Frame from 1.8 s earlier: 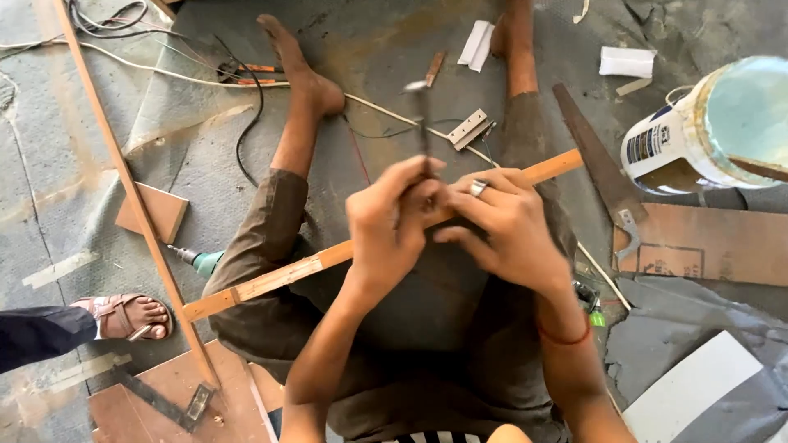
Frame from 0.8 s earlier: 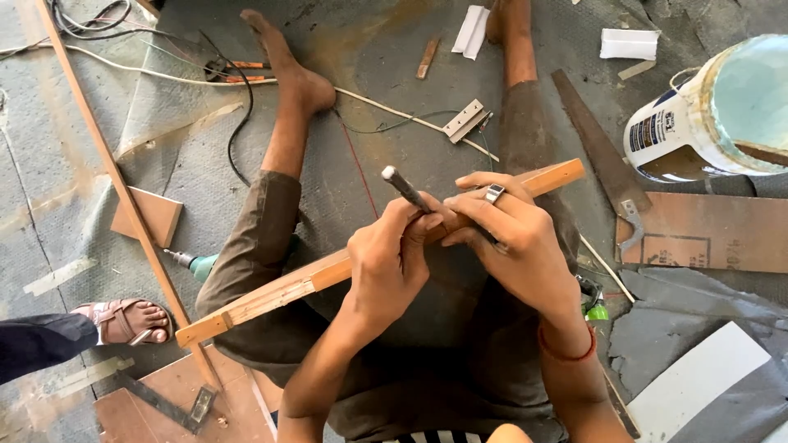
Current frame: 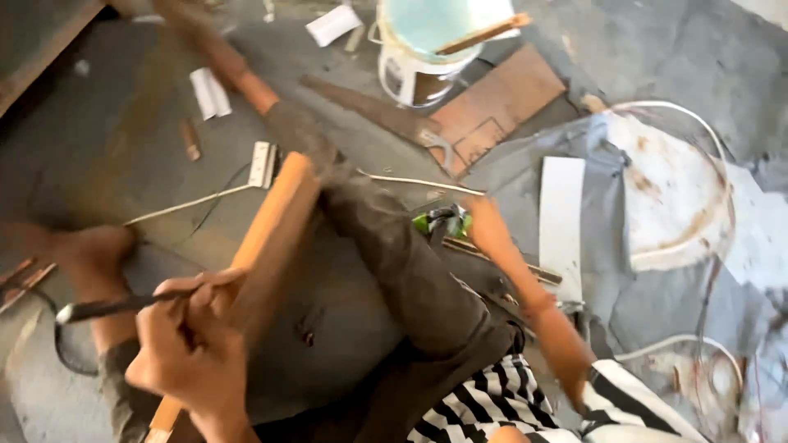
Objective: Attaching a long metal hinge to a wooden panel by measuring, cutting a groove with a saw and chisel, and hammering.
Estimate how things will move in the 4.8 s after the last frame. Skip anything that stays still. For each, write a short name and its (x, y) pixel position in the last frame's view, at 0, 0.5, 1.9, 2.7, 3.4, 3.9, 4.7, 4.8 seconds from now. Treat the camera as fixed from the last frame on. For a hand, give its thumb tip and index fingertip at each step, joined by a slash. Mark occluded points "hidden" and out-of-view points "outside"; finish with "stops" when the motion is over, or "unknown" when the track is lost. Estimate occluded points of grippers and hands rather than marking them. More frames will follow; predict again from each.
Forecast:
wooden panel: (240, 302) (172, 365) (166, 373) (178, 357) (169, 353) (168, 352) (162, 392) (169, 390)
metal chisel: (135, 303) (125, 275) (133, 261) (173, 292) (130, 317) (146, 304) (184, 288) (189, 282)
wooden-handled hammer: (499, 258) (489, 247) (145, 88) (176, 215) (161, 218) (167, 217) (115, 254) (227, 215)
left hand: (191, 283)/(200, 299) (170, 276)/(173, 275) (173, 282)/(151, 267) (184, 293)/(186, 286) (158, 310)/(151, 303) (174, 304)/(156, 298) (204, 311)/(171, 288) (208, 314)/(176, 288)
right hand: (468, 221)/(466, 199) (481, 250)/(476, 232) (344, 184)/(298, 134) (259, 218)/(241, 189) (261, 231)/(245, 200) (263, 229)/(247, 197) (326, 187)/(232, 145) (368, 177)/(296, 134)

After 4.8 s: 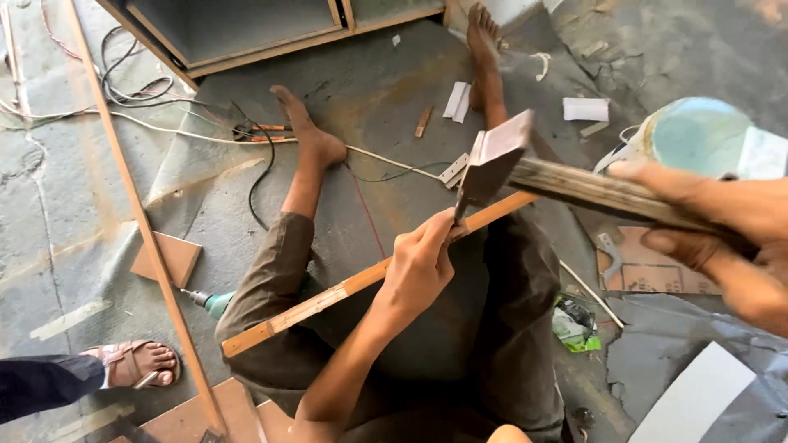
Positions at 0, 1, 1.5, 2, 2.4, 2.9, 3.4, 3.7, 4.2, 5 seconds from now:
wooden panel: (392, 268) (401, 265) (409, 261) (406, 254) (406, 254) (404, 254) (389, 268) (389, 277) (390, 267) (401, 262)
metal chisel: (458, 214) (501, 257) (411, 173) (413, 218) (427, 218) (443, 216) (452, 216) (456, 214) (455, 208) (409, 175)
wooden-handled hammer: (603, 194) (543, 188) (538, 194) (529, 196) (529, 195) (530, 194) (597, 208) (596, 205) (717, 149) (553, 209)
left hand: (442, 243)/(457, 212) (461, 239)/(476, 229) (433, 196)/(438, 203) (427, 226)/(431, 219) (443, 225)/(443, 219) (451, 225)/(452, 224) (442, 229)/(450, 217) (441, 238)/(453, 218) (448, 227)/(456, 215) (445, 218)/(468, 212)
right hand: (660, 239)/(629, 176) (547, 221)/(547, 178) (544, 228)/(534, 181) (542, 237)/(542, 192) (538, 235)/(538, 190) (536, 229)/(536, 184) (642, 250)/(614, 179) (641, 249)/(618, 179) (700, 225)/(706, 181) (563, 239)/(556, 200)

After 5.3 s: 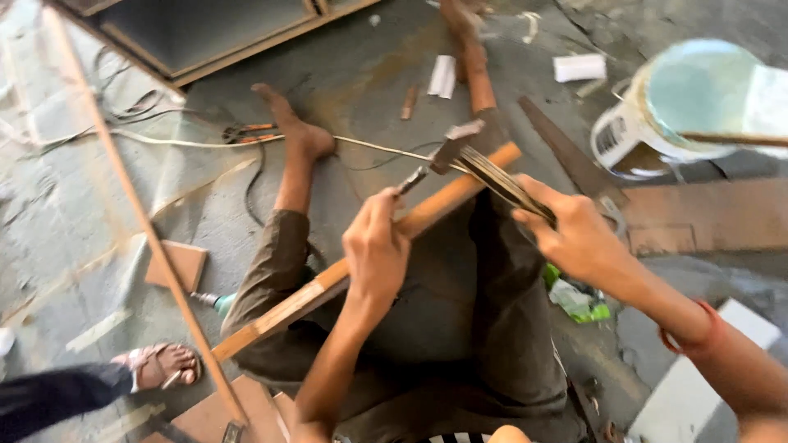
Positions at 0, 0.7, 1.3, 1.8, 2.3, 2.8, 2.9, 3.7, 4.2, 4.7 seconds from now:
wooden panel: (369, 256) (416, 233) (387, 244) (356, 255) (360, 250) (358, 251) (361, 248) (361, 253) (354, 252) (358, 261)
metal chisel: (406, 185) (427, 173) (411, 189) (399, 202) (396, 201) (398, 204) (399, 205) hidden hidden hidden
wooden-handled hammer: (505, 187) (631, 232) (676, 296) stops
rusty hand saw: (575, 164) (575, 164) (595, 179) (627, 199) (439, 209) (435, 218) (434, 219) (426, 213) (437, 259) (452, 277)
left hand: (390, 214)/(394, 193) (402, 206)/(401, 193) (422, 228)/(399, 230) (405, 229)/(382, 229) (408, 230)/(383, 227) (400, 230)/(383, 221) (401, 231)/(384, 224) (391, 236)/(379, 219) stops
right hand: (521, 214)/(519, 176) (625, 240)/(626, 240) (623, 228)/(649, 224) (658, 256)/(652, 268) (513, 301)/(515, 321) (500, 308)/(504, 302) (499, 311)/(504, 295) (483, 316)/(483, 300) (496, 348)/(499, 330) (512, 362)/(514, 343)

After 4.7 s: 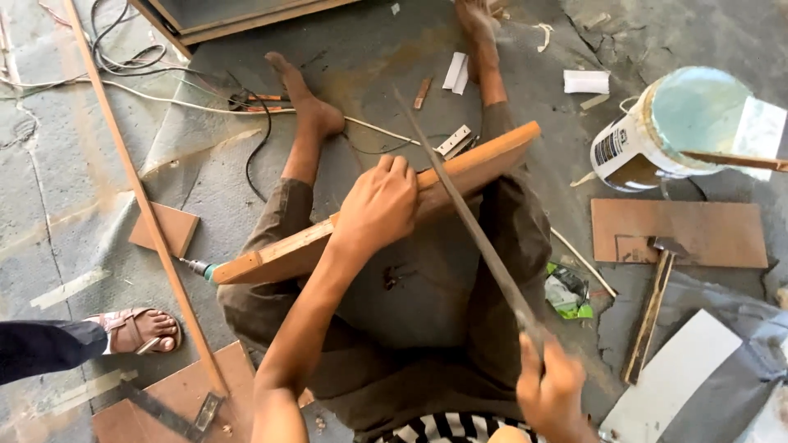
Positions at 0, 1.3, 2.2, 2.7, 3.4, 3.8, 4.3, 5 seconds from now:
wooden panel: (382, 214) (382, 206) (380, 207) (403, 199) (412, 203) (406, 189) stops
metal chisel: hidden hidden hidden (435, 178) (441, 183) (422, 143) (391, 153) (412, 154)
rusty hand saw: (478, 234) (470, 208) (700, 201) (582, 206) (567, 204) stops
left hand: (415, 190)/(403, 179) (409, 197)/(402, 181) (424, 185)/(402, 179) (432, 210)/(415, 200) (435, 221)/(420, 207) (409, 173)/(407, 152) (431, 157)/(440, 153) (435, 160)/(439, 152)
right hand: (517, 321)/(520, 304) (508, 290)/(509, 289) (646, 307)/(634, 294) (590, 254)/(587, 274) (578, 236)/(589, 231) (460, 187)/(457, 158) (461, 187)/(451, 162) (462, 182)/(450, 157)

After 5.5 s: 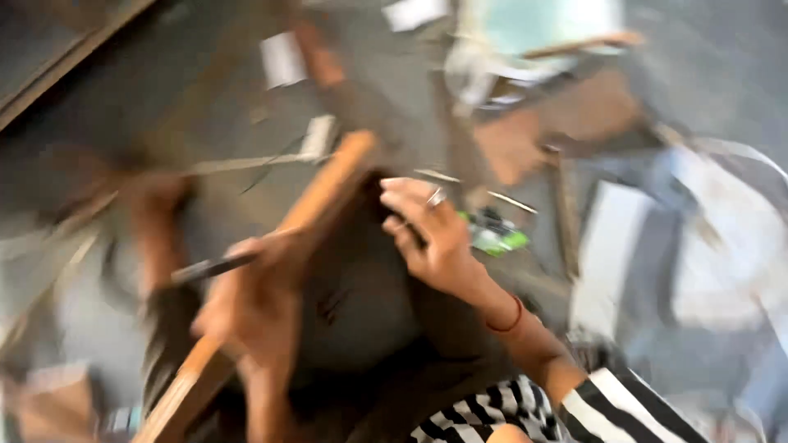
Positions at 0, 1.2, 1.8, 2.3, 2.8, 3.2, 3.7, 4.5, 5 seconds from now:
wooden panel: (265, 289) (223, 326) (223, 327) (223, 318) (221, 317) (218, 316) (220, 320) (217, 337) (217, 337)
metal chisel: (219, 266) (230, 214) (245, 208) (240, 205) (228, 206) (228, 204) (217, 211) (220, 249) (208, 245)
wooden-handled hammer: (565, 209) (484, 160) (431, 60) (407, 27) (361, 149) (373, 65) (425, 96) (498, 221) (481, 244)
left hand: (279, 253)/(282, 243) (249, 250)/(237, 226) (257, 251)/(237, 217) (252, 244)/(237, 219) (244, 242)/(235, 217) (249, 246)/(240, 219) (240, 241)/(236, 221) (212, 242)/(225, 236) (222, 240)/(225, 233)
right hand: (393, 223)/(395, 195) (510, 211)/(523, 198) (519, 135)/(523, 119) (497, 175)/(507, 155) (478, 209)/(481, 189) (484, 183)/(482, 161) (514, 183)/(519, 169) (495, 241)/(499, 243) (477, 253)/(478, 259)

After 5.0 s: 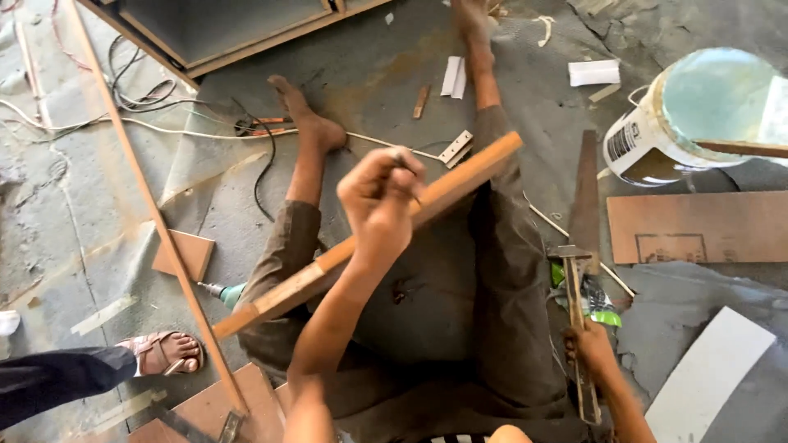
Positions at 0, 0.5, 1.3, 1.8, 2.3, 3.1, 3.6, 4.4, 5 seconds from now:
wooden panel: (372, 240) (372, 240) (378, 241) (380, 227) (380, 237) (398, 236) (432, 225) (386, 225) (368, 220)
metal chisel: (405, 172) (416, 178) (435, 186) (428, 171) (354, 136) hidden hidden hidden hidden
wooden-handled hammer: (577, 320) (574, 322) (584, 306) (593, 291) stops
rusty hand saw: (585, 215) (585, 215) (585, 215) (585, 215) (585, 215) (585, 215) (585, 215) (603, 226) (588, 232)
left hand: (414, 173)/(420, 169) (418, 178)/(417, 175) (432, 183)/(441, 179) (424, 177)/(428, 187) (359, 142)/(369, 132) (428, 205)/(423, 180) (433, 207)/(421, 198) (421, 195)/(409, 189) (413, 196)/(395, 190)
right hand: (570, 325)/(568, 332) (563, 329)/(564, 334) (476, 178)/(495, 154) (491, 168)/(504, 151) (490, 171)/(501, 155) (506, 180)/(508, 164) (633, 326)/(643, 321) (592, 282)/(600, 276) (626, 292)/(621, 298)

